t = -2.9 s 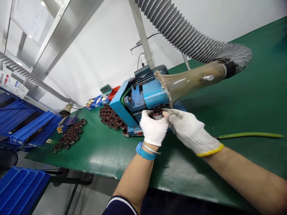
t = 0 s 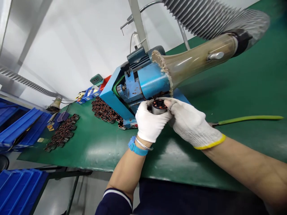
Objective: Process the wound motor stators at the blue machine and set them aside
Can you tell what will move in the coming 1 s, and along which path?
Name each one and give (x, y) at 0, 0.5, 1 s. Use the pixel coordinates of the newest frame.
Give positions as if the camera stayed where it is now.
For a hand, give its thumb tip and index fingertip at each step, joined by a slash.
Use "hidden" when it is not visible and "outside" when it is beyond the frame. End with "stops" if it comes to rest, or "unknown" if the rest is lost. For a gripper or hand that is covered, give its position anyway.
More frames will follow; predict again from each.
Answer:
copper-wound motor stator: (159, 107) (156, 115) (151, 118)
left hand: (172, 111)/(156, 104) (169, 117)/(153, 109) (165, 118)/(153, 112)
right hand: (164, 103)/(156, 102) (156, 112)/(155, 107) (164, 107)/(158, 109)

